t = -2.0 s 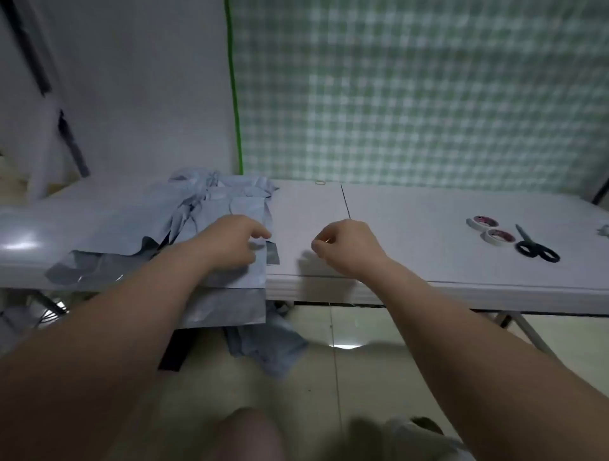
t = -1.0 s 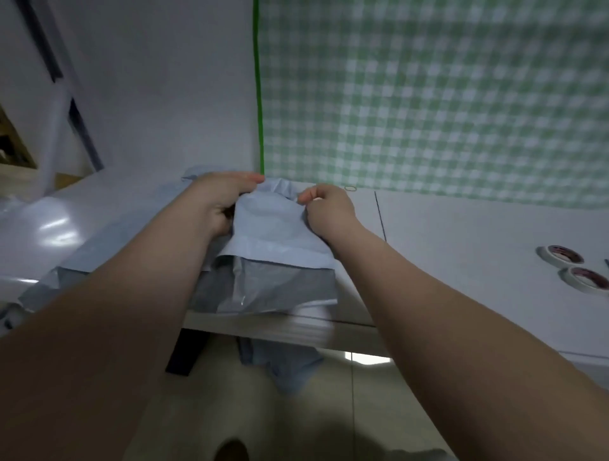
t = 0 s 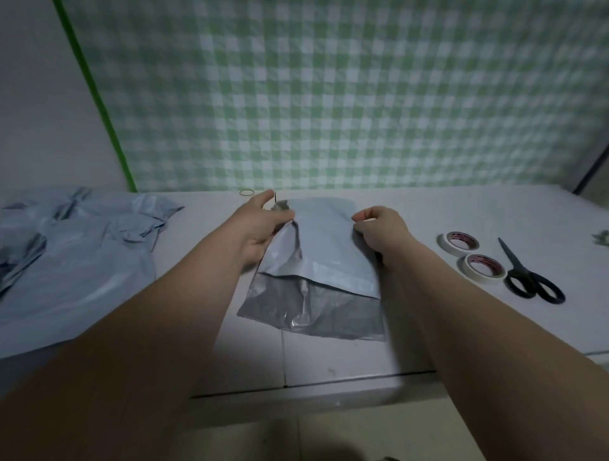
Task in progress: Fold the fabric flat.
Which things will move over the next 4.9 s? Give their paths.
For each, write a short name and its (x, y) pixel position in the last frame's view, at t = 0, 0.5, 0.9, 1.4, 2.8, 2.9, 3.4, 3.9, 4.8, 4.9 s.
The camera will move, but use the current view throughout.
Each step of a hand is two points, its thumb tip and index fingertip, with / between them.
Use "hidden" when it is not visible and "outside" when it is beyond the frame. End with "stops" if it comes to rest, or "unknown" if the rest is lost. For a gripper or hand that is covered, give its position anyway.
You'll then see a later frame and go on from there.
gray-blue plastic mailer bag: (322, 261) (324, 275) (339, 323) (330, 327) (339, 314) (342, 315) (347, 324) (347, 335) (339, 292) (338, 291)
left hand: (295, 215)/(277, 194) (271, 279)/(254, 243) (271, 346)/(284, 297) (334, 252)/(344, 216) (327, 311)/(337, 272) (325, 319)/(335, 277) (308, 364)/(328, 321) (286, 444)/(328, 359) (277, 298)/(267, 326) (276, 300)/(270, 318)
right hand: (359, 227)/(350, 221) (391, 266)/(373, 258) (408, 299)/(384, 290) (341, 256)/(349, 221) (356, 295)/(347, 263) (361, 299)/(353, 266) (392, 335)/(375, 294) (414, 442)/(385, 331) (410, 301)/(418, 336) (411, 299)/(413, 331)

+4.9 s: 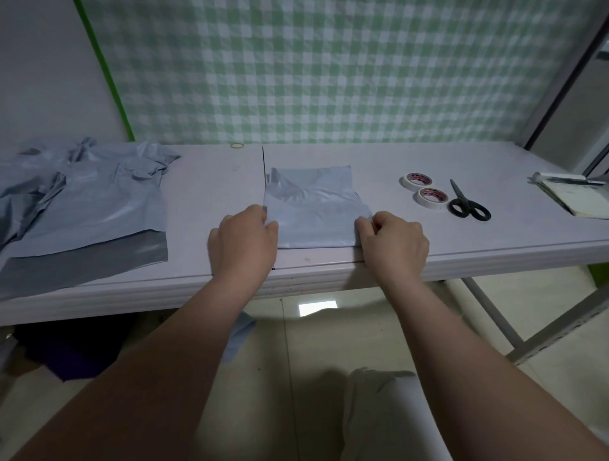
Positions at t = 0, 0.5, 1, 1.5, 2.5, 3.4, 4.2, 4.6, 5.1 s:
gray-blue plastic mailer bag: (314, 208) (328, 213) (324, 215) (342, 197) (326, 208) (325, 208) (330, 201) (331, 201) (333, 211)
left hand: (265, 216)/(261, 229) (282, 232)/(299, 223) (281, 233)/(293, 236) (289, 220)/(296, 223) (290, 230)/(298, 224) (291, 232)/(300, 213) (298, 226)/(300, 216) (310, 228)/(310, 206) (323, 242)/(310, 209)
right hand: (370, 214)/(372, 239) (391, 221)/(392, 234) (368, 203)/(373, 189) (302, 212)/(296, 205) (352, 200)/(362, 200) (360, 196)/(359, 187) (313, 232)/(315, 208) (315, 235)/(317, 209) (372, 237)/(365, 211)

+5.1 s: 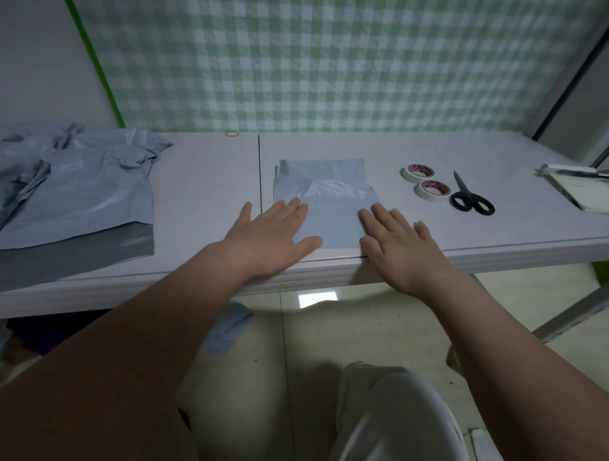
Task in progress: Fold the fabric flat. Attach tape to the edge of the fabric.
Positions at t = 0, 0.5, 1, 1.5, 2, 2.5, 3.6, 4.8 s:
gray-blue plastic mailer bag: (328, 204) (328, 204) (330, 204) (335, 203) (330, 205) (314, 208) stops
white tape roll: (434, 190) (434, 190) (434, 190) (434, 190) (434, 190) (434, 190) (430, 187) (337, 174)
left hand: (317, 236)/(305, 201) (313, 234)/(305, 200) (317, 237)/(306, 201) (319, 233)/(329, 199) (313, 260)/(312, 260) (264, 258)/(270, 258) (343, 174)/(340, 189) (332, 174)/(339, 157)
right hand: (369, 231)/(363, 205) (304, 253)/(312, 239) (325, 261)/(348, 245) (348, 265)/(373, 249) (334, 280)/(367, 251) (336, 284)/(373, 257) (433, 183)/(432, 184) (334, 189)/(324, 181)

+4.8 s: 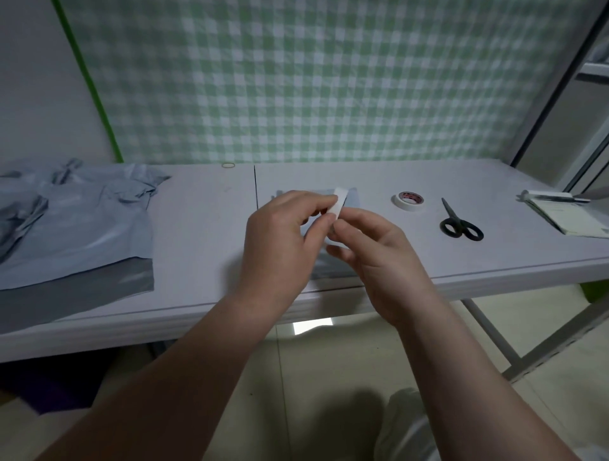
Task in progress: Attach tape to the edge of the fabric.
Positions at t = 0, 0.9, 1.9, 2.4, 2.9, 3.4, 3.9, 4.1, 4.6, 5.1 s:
gray-blue plastic mailer bag: (325, 255) (325, 255) (325, 255) (325, 255) (325, 255) (325, 255) (325, 255) (325, 255) (325, 255) (307, 226)
white tape roll: (336, 209) (349, 208) (313, 216) (318, 220) (313, 221) stops
left hand: (332, 210)/(337, 194) (309, 196)/(318, 206) (272, 226)/(268, 236) (274, 227)/(270, 234) (272, 226)/(264, 234) (273, 229)/(263, 235) (272, 228)/(262, 234) (271, 229)/(262, 236) (262, 218)/(269, 206) (313, 249)/(298, 218)
right hand: (333, 222)/(322, 215) (327, 203)/(346, 229) (304, 197)/(317, 215) (301, 210)/(315, 221) (302, 204)/(314, 217) (301, 206)/(315, 218) (301, 207)/(313, 219) (300, 207)/(312, 220) (297, 209)/(309, 222) (299, 213)/(303, 217)

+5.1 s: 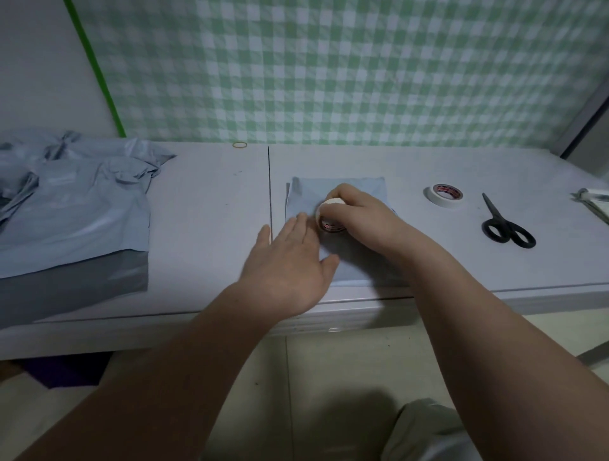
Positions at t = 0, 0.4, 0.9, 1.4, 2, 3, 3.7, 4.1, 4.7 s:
gray-blue plastic mailer bag: (340, 240) (338, 240) (343, 238) (342, 239) (346, 239) (352, 238) (346, 227) (345, 228) (352, 241)
white tape roll: (332, 217) (334, 215) (354, 215) (350, 218) (353, 215) (373, 216) (368, 217) (363, 217) (361, 217)
left hand: (332, 249)/(316, 211) (337, 254)/(313, 214) (338, 254)/(312, 216) (348, 253)/(327, 219) (353, 246)/(332, 218) (365, 255)/(330, 215) (377, 254)/(352, 222) (370, 260)/(349, 223) (367, 262)/(344, 217)
right hand: (318, 206)/(322, 210) (346, 208)/(338, 210) (369, 207)/(356, 207) (362, 210)/(346, 174) (359, 221)/(351, 206) (391, 210)/(374, 183) (378, 217)/(371, 183) (373, 225)/(362, 202) (373, 220)/(365, 203)

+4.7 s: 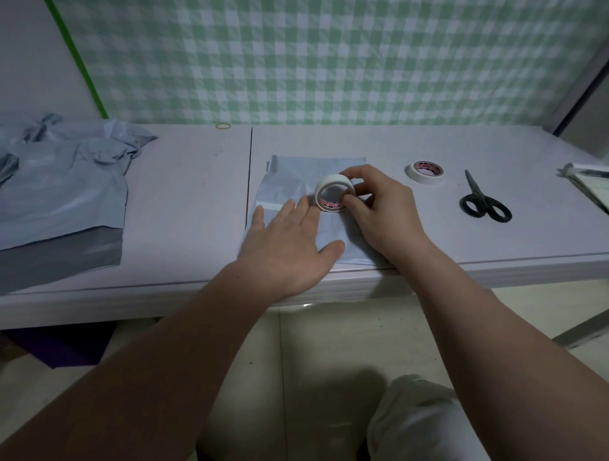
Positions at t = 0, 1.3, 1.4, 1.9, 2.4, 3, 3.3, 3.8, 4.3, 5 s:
gray-blue plastic mailer bag: (322, 215) (318, 208) (319, 206) (316, 200) (314, 202) (315, 199) (317, 193) (316, 202) stops
white tape roll: (334, 193) (352, 195) (355, 195) (361, 195) (382, 197) (387, 198) (385, 195) (377, 187) (393, 197) (388, 202)
left hand: (339, 236)/(319, 193) (358, 229)/(339, 201) (352, 224)/(338, 198) (355, 231)/(337, 197) (356, 231)/(338, 197) (363, 229)/(351, 201) (361, 224)/(351, 205) (359, 224)/(350, 214) (357, 225)/(351, 201) (370, 228)/(369, 206)
right hand: (346, 196)/(337, 178) (368, 197)/(347, 164) (366, 196)/(360, 156) (375, 192)/(362, 164) (400, 192)/(379, 168) (404, 191)/(379, 167) (401, 187)/(389, 166) (386, 178)/(371, 166) (385, 175)/(374, 180) (384, 181)/(371, 184)

